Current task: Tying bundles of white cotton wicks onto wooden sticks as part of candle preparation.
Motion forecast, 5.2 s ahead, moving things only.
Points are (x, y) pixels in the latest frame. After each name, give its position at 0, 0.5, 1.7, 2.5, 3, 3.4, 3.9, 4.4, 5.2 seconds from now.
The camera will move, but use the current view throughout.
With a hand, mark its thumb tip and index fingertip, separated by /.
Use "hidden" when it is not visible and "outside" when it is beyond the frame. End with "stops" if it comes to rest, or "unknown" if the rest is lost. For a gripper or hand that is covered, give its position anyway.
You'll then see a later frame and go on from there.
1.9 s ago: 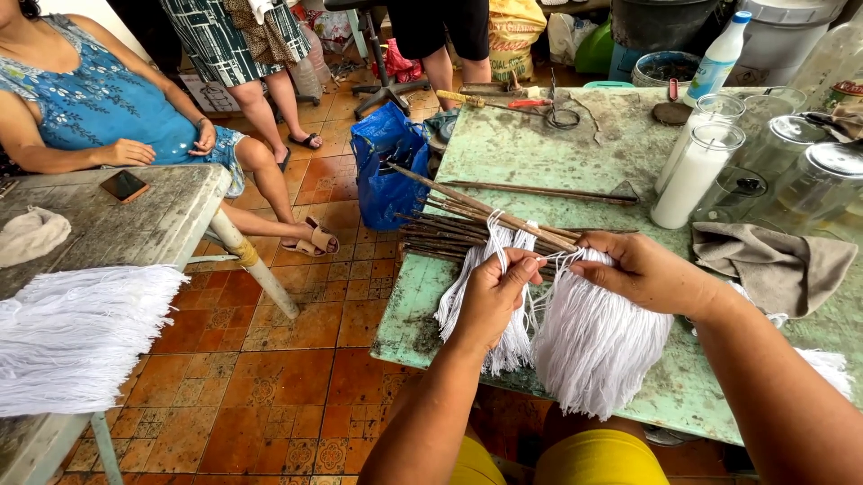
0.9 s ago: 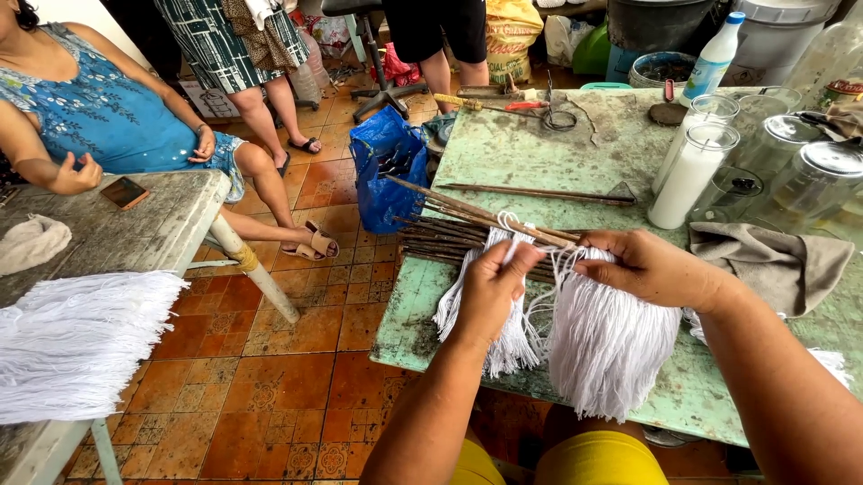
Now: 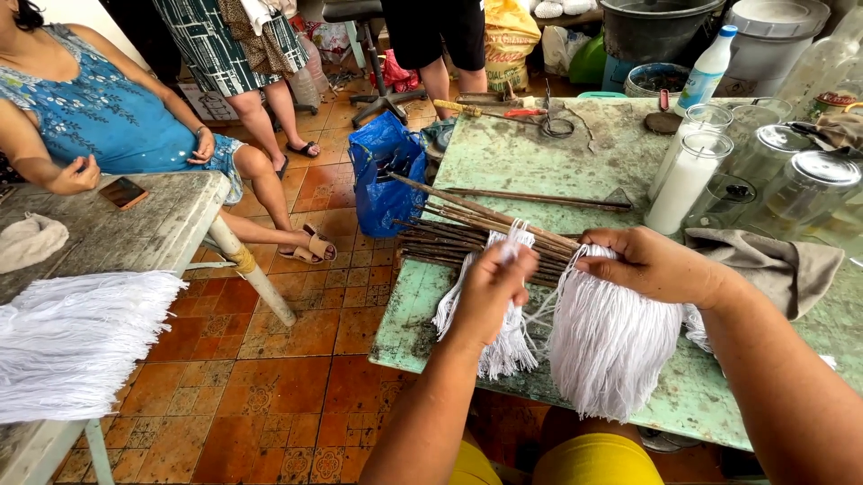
large bundle of white cotton wicks: (612, 333) (612, 334) (603, 334) (599, 331) (595, 320) (599, 323) (600, 324) (603, 325) (595, 316)
pointed wooden wick-holding stick: (566, 242) (566, 242) (559, 245) (557, 242) (549, 240) (552, 241) (552, 242) (554, 250) (554, 238)
left hand: (528, 259)/(535, 261) (547, 267)/(544, 274) (543, 267)/(547, 269) (541, 262)/(543, 268) (544, 272)/(542, 274) (532, 258)/(533, 263) (520, 254)/(514, 258) (549, 278)/(552, 274) (527, 258)/(540, 250)
right hand: (580, 269)/(585, 275) (579, 266)/(579, 273) (568, 269)/(565, 272) (567, 262)/(562, 269) (561, 259)/(552, 251) (561, 264)/(560, 262) (563, 265)/(560, 265) (563, 270)/(559, 267) (564, 260)/(557, 256)

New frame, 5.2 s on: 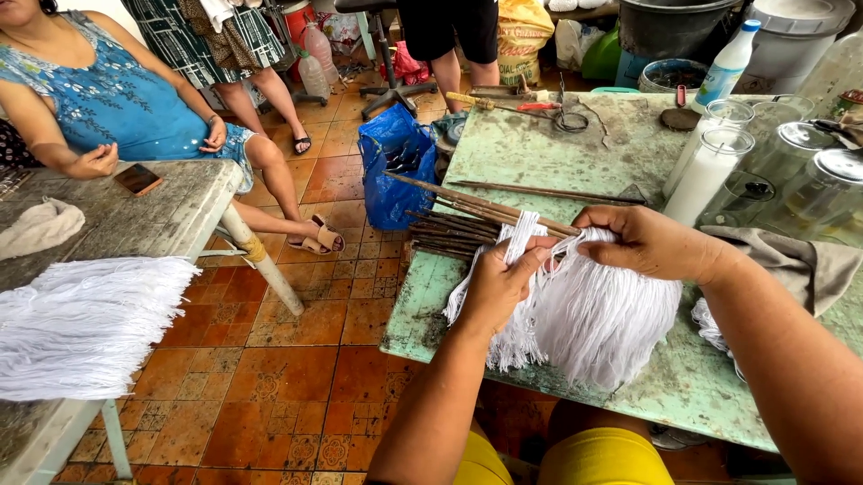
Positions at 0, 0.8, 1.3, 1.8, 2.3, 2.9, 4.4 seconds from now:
pointed wooden wick-holding stick: (569, 232) (571, 225) (574, 225) (572, 232) (569, 234) (580, 241) (596, 268)
small bunch of white wicks: (520, 240) (529, 236) (523, 234) (521, 239) (520, 237) (512, 260) (542, 278)
left hand: (542, 251)/(555, 243) (543, 248)/(553, 250) (522, 235)/(532, 231) (535, 241)/(539, 236) (536, 242)/(548, 251) (527, 263)/(512, 280) (526, 191)/(539, 185)
right hand: (580, 254)/(572, 250) (579, 248)/(572, 246) (583, 250)/(581, 250) (582, 256)/(580, 256) (576, 257)/(578, 256) (582, 260)/(560, 239) (568, 258)/(545, 246)

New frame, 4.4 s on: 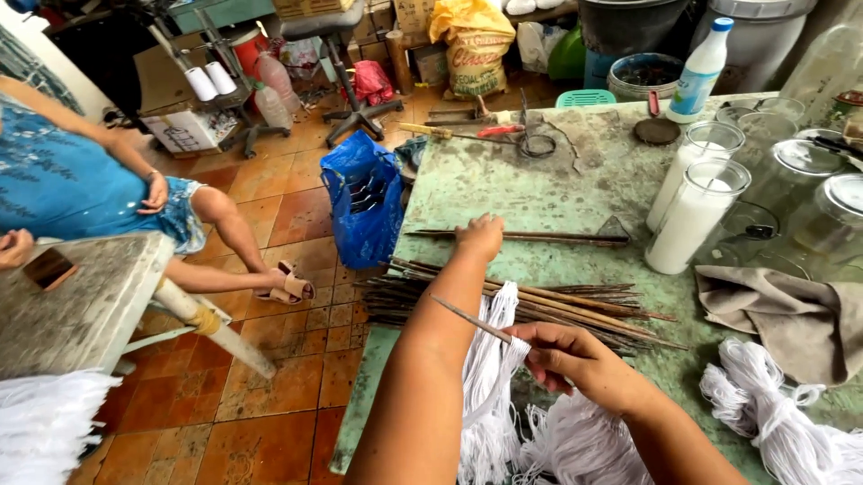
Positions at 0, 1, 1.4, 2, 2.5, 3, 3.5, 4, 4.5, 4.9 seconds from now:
large bundle of white cotton wicks: (583, 442) outside outside outside outside outside outside outside outside (598, 412)
pointed wooden wick-holding stick: (566, 366) (554, 381) (557, 397) (561, 400) (553, 391) (553, 392) (579, 454) (615, 457) (643, 430) (561, 369)
thin brown wooden stick: (519, 236) (280, 319) (294, 327) (304, 352) (492, 379) (521, 362) (392, 379) (525, 303) (509, 338) (509, 338)
small bunch of white wicks: (502, 384) (487, 372) (488, 405) (493, 401) (511, 398) (513, 394) (297, 421) (484, 334) (475, 352) (475, 352)
left hand: (486, 240)/(501, 229) (284, 311)/(269, 296) (302, 319)/(287, 301) (324, 338)/(318, 320) (468, 380)/(468, 357) (430, 428)/(435, 403) (253, 416)/(273, 381) (458, 288)/(481, 279) (474, 483)/(477, 428) (381, 404)/(389, 382)
right hand: (530, 356)/(503, 337) (532, 351)/(493, 346) (550, 361)/(498, 353) (561, 368)/(500, 352) (527, 353)/(539, 397) (523, 349)/(541, 388) (496, 464)/(457, 463) (511, 479)/(457, 483) (488, 456)/(487, 431) (727, 428)/(713, 328)

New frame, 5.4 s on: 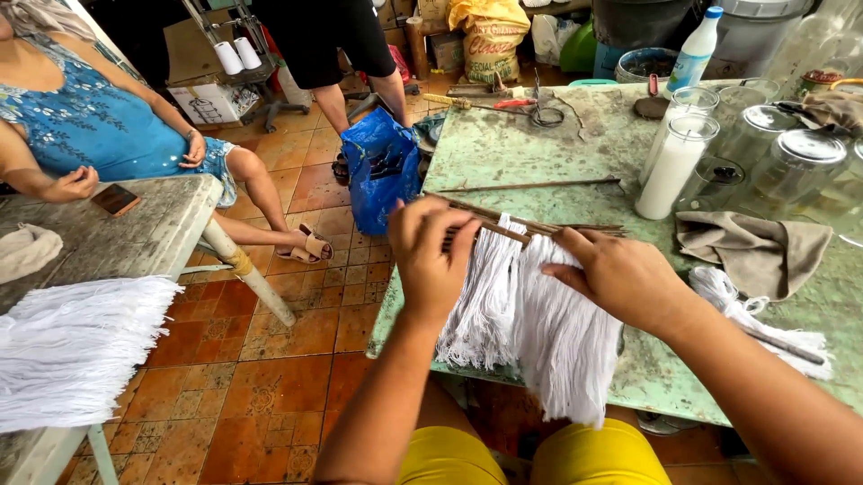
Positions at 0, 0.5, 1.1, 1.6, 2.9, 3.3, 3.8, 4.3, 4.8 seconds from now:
large bundle of white cotton wicks: (566, 330) (550, 340) (582, 298) (586, 310) (588, 299) stops
pointed wooden wick-holding stick: (614, 276) (554, 287) (596, 234) (607, 244) (607, 230) stops
small bunch of white wicks: hidden hidden hidden (530, 253) (511, 228) (522, 228) (508, 234) (514, 229) (512, 229)
left hand: (476, 222)/(467, 217) (521, 322)/(485, 274) (507, 258)/(511, 243) (526, 254)/(530, 249) (536, 245)/(532, 247) (546, 246)/(544, 244) (494, 217)/(500, 220) (513, 242)/(521, 228) (524, 241)/(525, 231)
right hand: (554, 269)/(558, 237) (522, 292)/(507, 259) (550, 250)/(547, 226) (561, 257)/(554, 248) (566, 239)/(562, 236) (566, 246)/(555, 235) (569, 240)/(563, 222) stops

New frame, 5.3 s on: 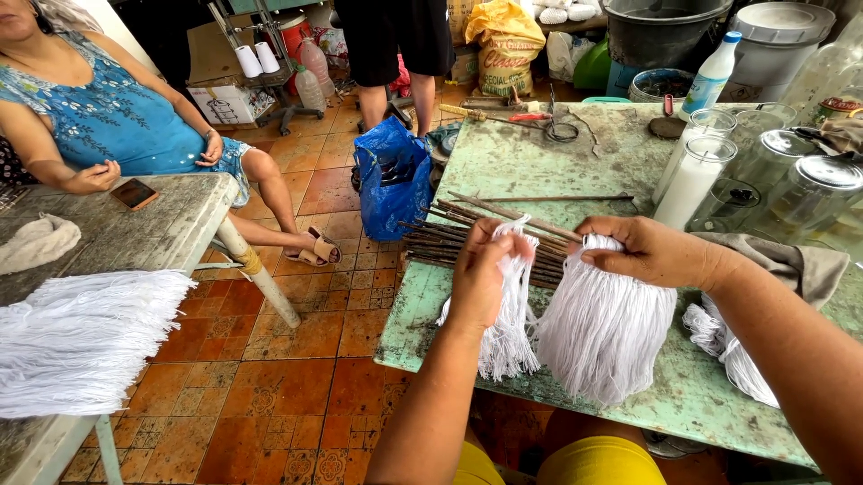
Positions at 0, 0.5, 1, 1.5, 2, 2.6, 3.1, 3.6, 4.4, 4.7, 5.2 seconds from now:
large bundle of white cotton wicks: (608, 319) (627, 324) (621, 324) (621, 324) (609, 337) (602, 373) hidden hidden (614, 353) stops
pointed wooden wick-holding stick: (627, 253) (638, 256) (636, 254) (636, 254) (623, 277) (629, 307) (587, 285) (553, 267) (605, 269) (613, 276) (608, 279)
thin brown wooden stick: (541, 198) (541, 198) (541, 198) (541, 198) (541, 198) (541, 198) (541, 198) (546, 204) (384, 190) (411, 201) (429, 196)
small bunch of white wicks: (512, 242) (518, 246) (507, 242) (505, 242) (510, 254) (525, 285) hidden hidden (564, 276) (564, 285) (560, 283)
left hand: (508, 240)/(509, 236) (493, 273)/(497, 267) (470, 257)/(482, 264) (467, 254)/(479, 265) (500, 261)/(497, 221) (499, 242)/(515, 253) (524, 173)/(526, 174) (524, 205)/(521, 213) (408, 201)/(406, 191) (439, 211)/(436, 201) (448, 205)/(443, 191)
right hand: (588, 263)/(571, 252) (604, 264)/(602, 269) (601, 265)/(593, 266) (602, 264)/(597, 265) (587, 289)/(582, 293) (555, 296)/(549, 266) unknown

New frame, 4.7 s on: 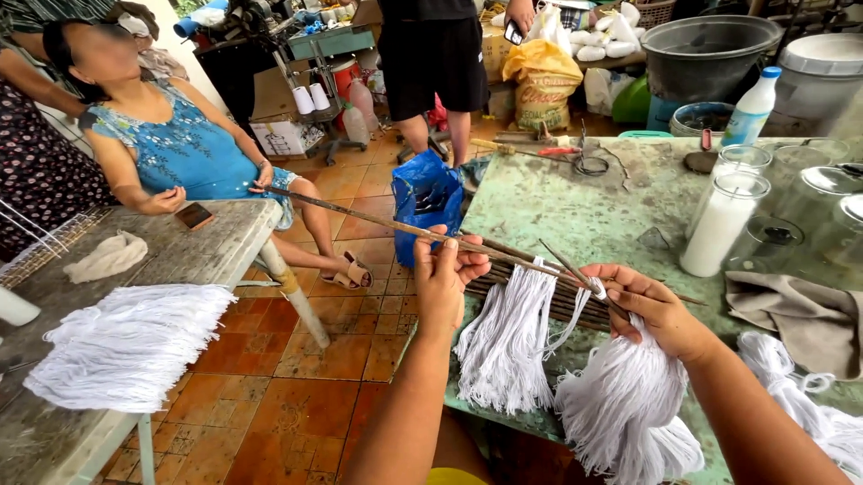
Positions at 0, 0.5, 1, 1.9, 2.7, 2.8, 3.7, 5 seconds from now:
large bundle of white cotton wicks: (624, 404) (627, 398) (625, 393) (618, 385) (632, 425) (637, 427) (659, 391) (533, 385)
pointed wooden wick-holding stick: (623, 313) (622, 315) (610, 312) (612, 311) (683, 407) (688, 408) (653, 383) (614, 353)
thin brown wooden stick: (421, 232) (439, 227) (550, 279) (601, 292) (547, 262) (552, 263) hidden hidden
small bunch of white wicks: (573, 319) (572, 317) (575, 318) (595, 298) (485, 288) (508, 284) hidden hidden
left hand: (449, 242)/(447, 232) (459, 237)/(456, 223) (499, 276)/(499, 269) (505, 368)/(508, 334) (467, 253)/(481, 254) (494, 256)/(506, 255) (543, 271)/(541, 241) (387, 345)/(426, 295)
right hand: (611, 292)/(582, 274) (613, 301)/(585, 276) (604, 299)/(576, 274) (609, 282)/(577, 279) (557, 415)/(509, 401) (559, 416)/(512, 401) (539, 386)/(523, 371) (687, 327)/(586, 316)

